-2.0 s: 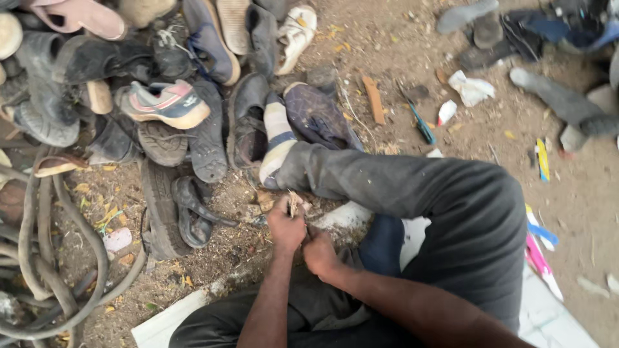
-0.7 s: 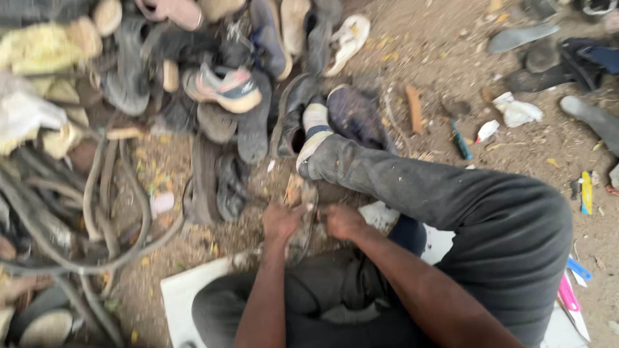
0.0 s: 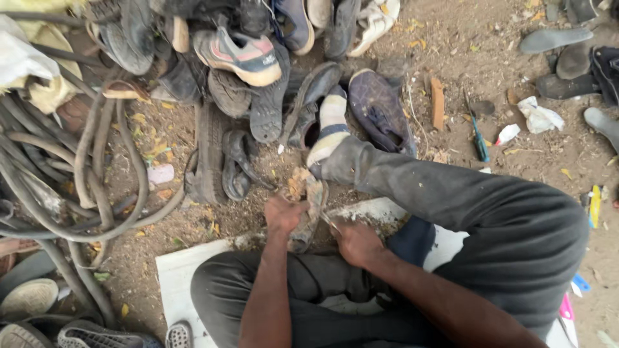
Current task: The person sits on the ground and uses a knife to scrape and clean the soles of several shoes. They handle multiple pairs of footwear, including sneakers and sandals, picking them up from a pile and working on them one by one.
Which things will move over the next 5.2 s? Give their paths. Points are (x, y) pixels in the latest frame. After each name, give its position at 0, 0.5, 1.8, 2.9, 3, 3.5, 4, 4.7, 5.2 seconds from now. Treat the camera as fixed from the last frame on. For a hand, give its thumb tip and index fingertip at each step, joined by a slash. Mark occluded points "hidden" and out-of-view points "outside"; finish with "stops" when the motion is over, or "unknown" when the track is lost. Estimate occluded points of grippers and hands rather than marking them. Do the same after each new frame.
knife with a steel blade: (331, 223) (325, 216) (335, 236) (327, 213) (331, 226) (331, 236) (323, 237) (318, 218) (328, 231)
worn brown shoe with a tan sole: (307, 206) (300, 201) (301, 200) (308, 189) (309, 190) (313, 193) (319, 200) stops
left hand: (306, 203)/(289, 197) (295, 192)/(285, 197) (387, 178)/(379, 158) (304, 197)/(305, 193) (304, 200)/(305, 195) (317, 204)/(309, 199) (309, 208)/(299, 204) (301, 226)/(300, 229) (326, 230)/(321, 226)
right hand: (337, 235)/(336, 226) (332, 226)/(330, 215) (339, 244)/(339, 233) (334, 226)/(336, 221) (336, 235)/(337, 229) (333, 256)/(334, 250) (324, 250)/(326, 238) (336, 235)/(325, 216) (342, 248)/(340, 237)

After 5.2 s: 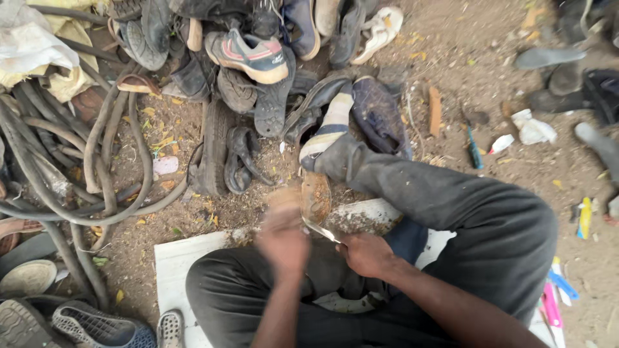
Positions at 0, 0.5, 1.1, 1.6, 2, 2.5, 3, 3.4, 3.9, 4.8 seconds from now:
knife with a steel blade: (324, 232) (334, 209) (322, 210) (327, 200) (347, 186) (329, 215) (327, 229) (330, 226) (316, 222) (309, 229)
dusty black lace-up shoe: (215, 150) (215, 150) (215, 150) (233, 175) (280, 190) (293, 183) (296, 188) stops
left hand: (322, 231)/(317, 227) (305, 201)/(304, 213) (192, 204)/(187, 193) (247, 210)/(212, 203) (278, 214)/(266, 204) (289, 209)/(287, 202) (295, 217)/(293, 215) (292, 214)/(289, 208) stops
right hand: (337, 249)/(335, 238) (348, 228)/(345, 207) (337, 227)/(333, 206) (341, 221)/(342, 201) (353, 212)/(357, 191) (333, 225)/(333, 216) (334, 243)/(332, 226) (341, 245)/(341, 232) (322, 236)/(322, 224) (310, 240)/(310, 239)

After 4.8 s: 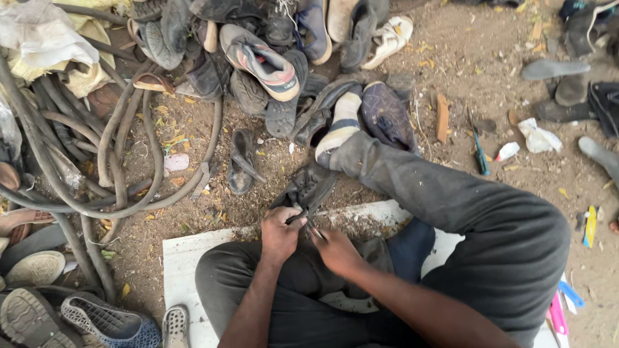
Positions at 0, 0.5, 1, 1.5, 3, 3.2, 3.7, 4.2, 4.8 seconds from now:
knife with a steel blade: (315, 231) (313, 241) (337, 282) (373, 230) (328, 236) (323, 233) (346, 244) (328, 198) (325, 228)
dusty black lace-up shoe: (307, 191) (309, 195) (313, 199) (330, 185) (341, 189) (352, 188) (346, 193) (304, 193) (299, 188)
left hand: (301, 218)/(298, 212) (305, 216)/(302, 212) (302, 238)/(302, 229) (347, 207)/(337, 202) (349, 185)/(349, 179) (358, 176)/(356, 169) (336, 213)/(335, 210) (316, 178)/(311, 183) (297, 178)/(292, 190)
right hand: (316, 242)/(316, 241) (313, 255)/(312, 257) (343, 294)/(347, 293) (378, 249)/(381, 256) (325, 245)/(322, 250) (323, 232)/(318, 235) (348, 255)/(347, 262) (331, 217)/(335, 214) (322, 229)/(324, 223)

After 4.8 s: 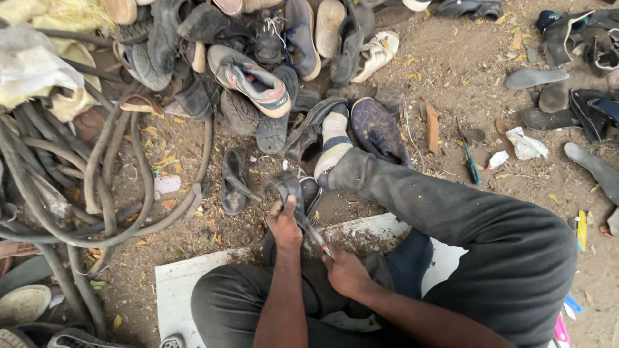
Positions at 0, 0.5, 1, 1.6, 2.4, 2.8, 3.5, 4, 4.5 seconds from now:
knife with a steel blade: (321, 243) (317, 262) (334, 223) (339, 279) (351, 242) (299, 198) (304, 191) (301, 221) (322, 241)
dusty black lace-up shoe: (293, 205) (290, 206) (311, 205) (313, 217) (308, 223) (303, 224) (313, 233) (305, 233) (323, 250)
left hand: (291, 194)/(286, 206) (273, 199)/(277, 196) (324, 209)/(311, 220) (311, 209)/(312, 222) (278, 215)/(276, 223) (270, 206)/(248, 203) (300, 201)/(295, 200) (281, 211)/(275, 209) (305, 269)/(296, 269)
right hand: (319, 244)/(319, 238) (327, 277)/(329, 272) (332, 235)/(333, 231) (343, 288)/(342, 275) (354, 274)/(356, 253) (311, 219)/(316, 205) (312, 206)/(312, 200) (315, 240)/(314, 232) (337, 257)/(327, 241)

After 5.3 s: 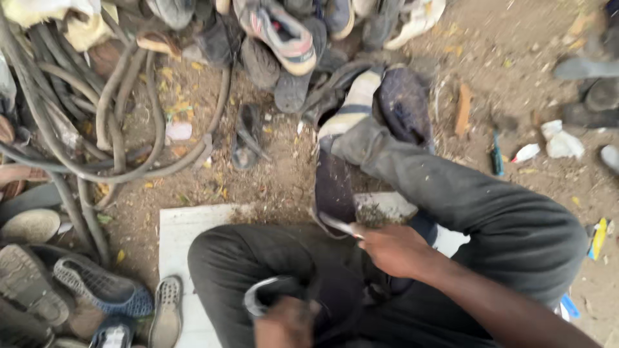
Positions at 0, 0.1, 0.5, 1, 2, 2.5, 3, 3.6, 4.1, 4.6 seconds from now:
knife with a steel blade: (341, 226) (357, 214) (341, 190) (341, 225) (342, 183) (349, 184) (345, 189) (327, 178) (331, 190) (322, 188)
dusty black lace-up shoe: (334, 198) (332, 198) (324, 195) (317, 176) hidden hidden hidden hidden hidden hidden
black strapped sandal: (247, 136) (247, 136) (247, 136) (247, 136) (247, 136) (283, 149) (301, 150) (323, 165) stops
left hand: (311, 290)/(301, 295) (287, 267)/(279, 278) (319, 177)/(300, 170) (431, 159)/(428, 146) (228, 200)/(217, 179) (261, 157)/(260, 172) (302, 168)/(289, 156) (319, 171)/(315, 168) stops
right hand: (363, 243)/(357, 224) (369, 238)/(365, 223) (349, 207)/(349, 197) (339, 231)/(340, 227) (355, 209)/(356, 197) (356, 205)/(358, 193) (357, 216)/(357, 202) (337, 202)/(341, 202) (333, 198)/(333, 188) (320, 204)/(319, 207)

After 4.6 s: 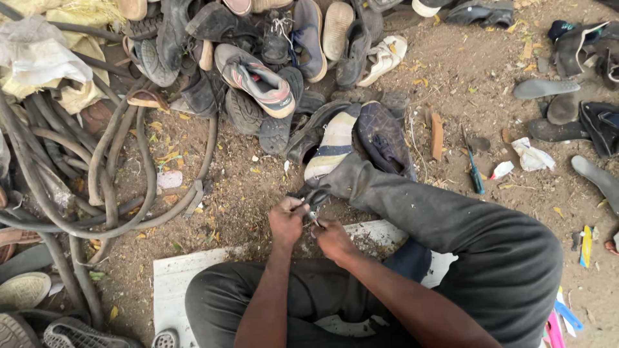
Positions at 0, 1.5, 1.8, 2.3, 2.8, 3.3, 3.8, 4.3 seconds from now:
knife with a steel blade: (315, 220) (322, 235) (339, 237) (357, 239) (342, 241) (325, 231) (330, 215) (315, 234)
black strapped sandal: (311, 199) (324, 204) (325, 201) (323, 197) (310, 211) (289, 210) (288, 211) (284, 212)
left hand: (306, 205)/(303, 204) (325, 226)/(324, 220) (334, 231)/(329, 224) (354, 208)/(346, 207) (331, 198)/(326, 204) (312, 199)/(311, 200) (314, 192)/(305, 196) (303, 206)/(298, 207)
right hand: (315, 237)/(315, 240) (315, 252)/(316, 253) (339, 244)/(340, 247) (357, 250)/(359, 246) (342, 244)/(341, 240) (322, 243)/(323, 237) (333, 220)/(334, 217) (316, 240)/(316, 237)

